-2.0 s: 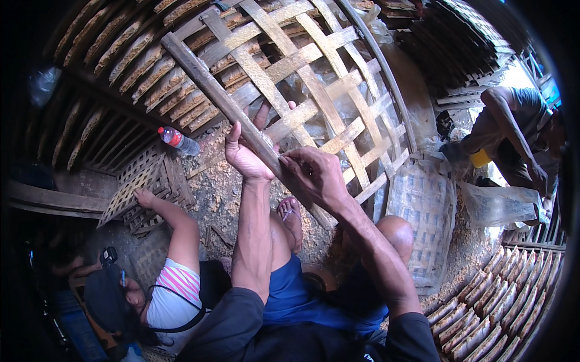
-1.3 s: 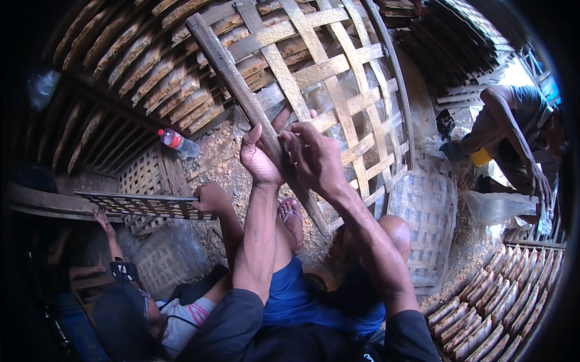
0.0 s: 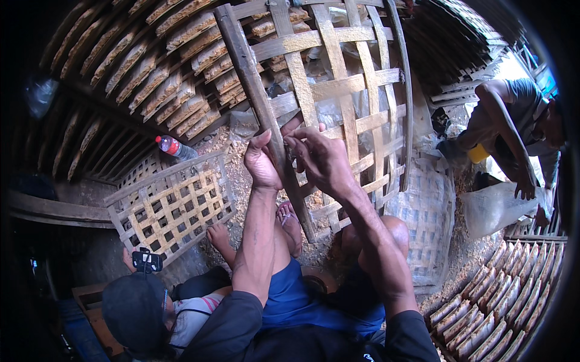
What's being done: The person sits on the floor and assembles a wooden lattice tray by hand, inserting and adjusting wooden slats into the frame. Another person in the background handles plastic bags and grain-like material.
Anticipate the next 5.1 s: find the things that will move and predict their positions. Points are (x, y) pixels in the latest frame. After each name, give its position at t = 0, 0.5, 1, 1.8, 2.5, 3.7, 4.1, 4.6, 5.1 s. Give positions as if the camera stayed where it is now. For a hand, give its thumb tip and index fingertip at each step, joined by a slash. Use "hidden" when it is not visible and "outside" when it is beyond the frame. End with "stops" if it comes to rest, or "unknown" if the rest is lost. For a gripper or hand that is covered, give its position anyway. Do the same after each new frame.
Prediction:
woven bamboo lattice tray: (328, 94) (320, 92) (328, 95) (335, 98) (352, 110) (355, 110) (354, 108) (366, 116) (364, 115)
left hand: (263, 132)/(290, 116) (251, 129)/(288, 106) (259, 134)/(290, 126) (261, 138)/(290, 120) (280, 144)/(297, 118) (283, 144)/(292, 128) (286, 148)/(299, 124) (291, 151)/(307, 130) (285, 153)/(302, 128)
right hand: (293, 144)/(289, 135) (297, 158)/(298, 154) (288, 141)/(285, 135) (304, 126)/(301, 124) (301, 118)/(298, 108) (291, 63)/(295, 60) (292, 41)/(290, 45) (312, 39)/(314, 40) (313, 83)/(315, 69)

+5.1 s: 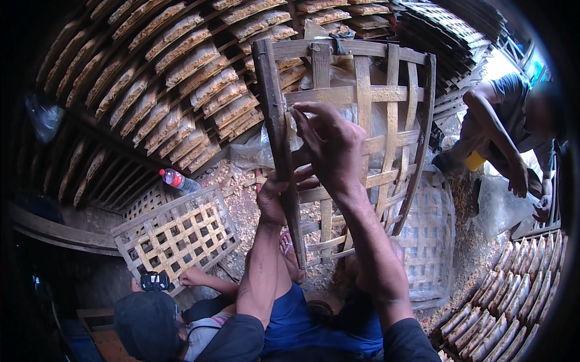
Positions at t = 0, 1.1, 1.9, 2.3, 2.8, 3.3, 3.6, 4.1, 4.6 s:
woven bamboo lattice tray: (350, 143) (342, 139) (272, 144) (268, 143) (266, 143) (264, 142) (263, 141) (256, 140) (255, 138)
left hand: (278, 185)/(293, 161) (274, 184)/(291, 151) (212, 174)/(218, 144) (202, 170)/(206, 146) (202, 172)/(206, 148) (200, 174)/(205, 149) (197, 176)/(200, 153) (192, 179)/(196, 152) (202, 177)/(202, 147)
right hand: (297, 120)/(297, 106) (323, 97)/(315, 100) (317, 225)/(307, 216) (312, 221)/(303, 213) (309, 223)/(304, 216) (306, 224)/(297, 211) (319, 200)/(315, 199) (315, 209)/(318, 208) (303, 205)/(315, 214)

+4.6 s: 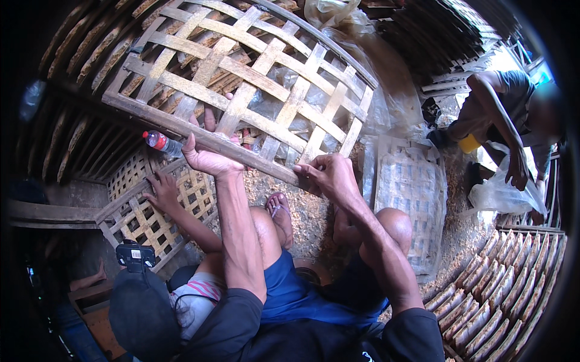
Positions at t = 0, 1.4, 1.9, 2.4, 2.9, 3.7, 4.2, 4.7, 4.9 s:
woven bamboo lattice tray: (248, 91) (244, 90) (249, 94) (251, 91) (251, 88) (246, 89) (247, 86) (254, 86) (287, 77)
left hand: (188, 132)/(189, 101) (183, 134)/(184, 104) (187, 134)/(188, 104) (180, 138)/(179, 107) (179, 138)/(180, 109) (174, 143)/(173, 116) (174, 142)/(174, 114) (176, 139)/(181, 108) (202, 123)/(209, 102)
right hand: (297, 166)/(309, 176) (307, 160)/(307, 157) (345, 187)/(349, 188) (346, 189)/(327, 181) (355, 179)/(351, 175) (342, 159)/(339, 160) (345, 162)/(347, 168) (385, 109)/(369, 111) (418, 99)/(406, 110)

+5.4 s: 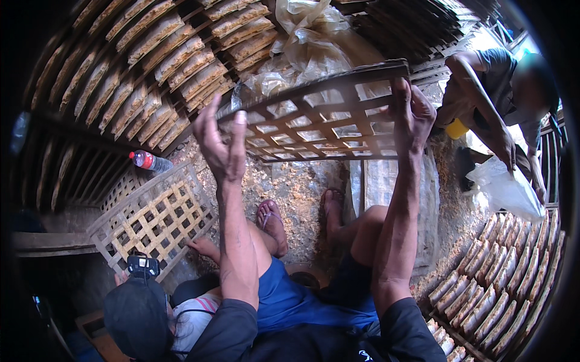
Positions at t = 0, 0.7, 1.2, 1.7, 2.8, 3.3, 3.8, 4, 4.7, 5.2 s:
woven bamboo lattice tray: (319, 118) (325, 107) (314, 110) (317, 112) (315, 113) (318, 115) (318, 113) (319, 114) (336, 118) (342, 123)
left hand: (239, 117)/(216, 96) (240, 113)/(264, 126) (243, 117)/(269, 131) (244, 118)/(272, 110) (245, 118)/(270, 134) (247, 118)/(273, 130) (246, 119)/(274, 129) (249, 118)/(277, 127) (270, 121)/(290, 127) (278, 122)/(293, 112)
right hand: (397, 80)/(389, 96) (297, 122)/(297, 106) (273, 133)/(272, 124) (273, 132)/(270, 110) (281, 129)/(277, 122) (281, 134)/(276, 120) (281, 133)/(278, 123) (282, 136)/(280, 121) (290, 101)/(289, 99) (300, 90)/(295, 91)

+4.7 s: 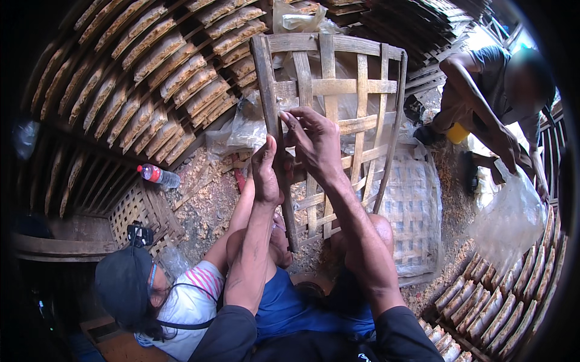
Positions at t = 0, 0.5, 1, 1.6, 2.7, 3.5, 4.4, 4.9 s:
woven bamboo lattice tray: (330, 131) (336, 136) (337, 136) (339, 137) (341, 137) (365, 145) stops
left hand: (267, 136)/(287, 141) (275, 137)/(289, 127) (277, 140)/(290, 127) (277, 140)/(296, 138) (276, 139)/(291, 151) (287, 147)/(304, 161) stops
right hand: (284, 117)/(283, 115) (294, 106)/(289, 107) (294, 106)/(291, 106) (298, 106)/(296, 108) (304, 114)/(306, 102) (320, 79)/(319, 77) (329, 81)/(327, 84) (319, 97)/(318, 98)

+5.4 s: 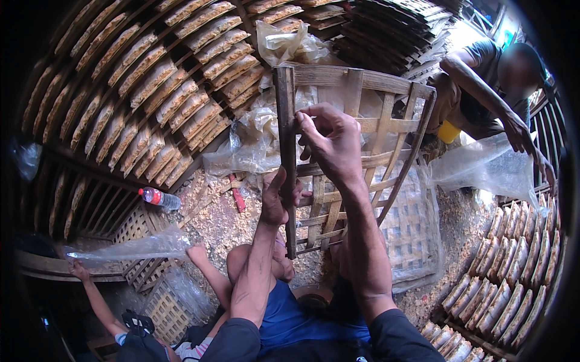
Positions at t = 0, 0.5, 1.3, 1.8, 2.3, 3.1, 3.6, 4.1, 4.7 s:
woven bamboo lattice tray: (350, 157) (346, 157) (298, 139) (249, 132) (249, 135) (248, 140) (242, 133) (243, 131) (251, 131)
left hand: (277, 167)/(297, 172) (273, 169)/(293, 177) (228, 159)/(249, 162) (180, 172)/(200, 159) (175, 177)/(197, 164) (172, 187)/(193, 169) (173, 180)/(195, 164) (171, 181)/(196, 162) (178, 178)/(207, 159)
right hand: (299, 116)/(298, 117) (347, 88)/(348, 86) (356, 106)/(353, 99) (275, 195)/(266, 186) (269, 206)/(256, 198) (272, 198)/(262, 192) (256, 200)/(255, 190) (256, 202)/(252, 196) (248, 194)/(248, 189)

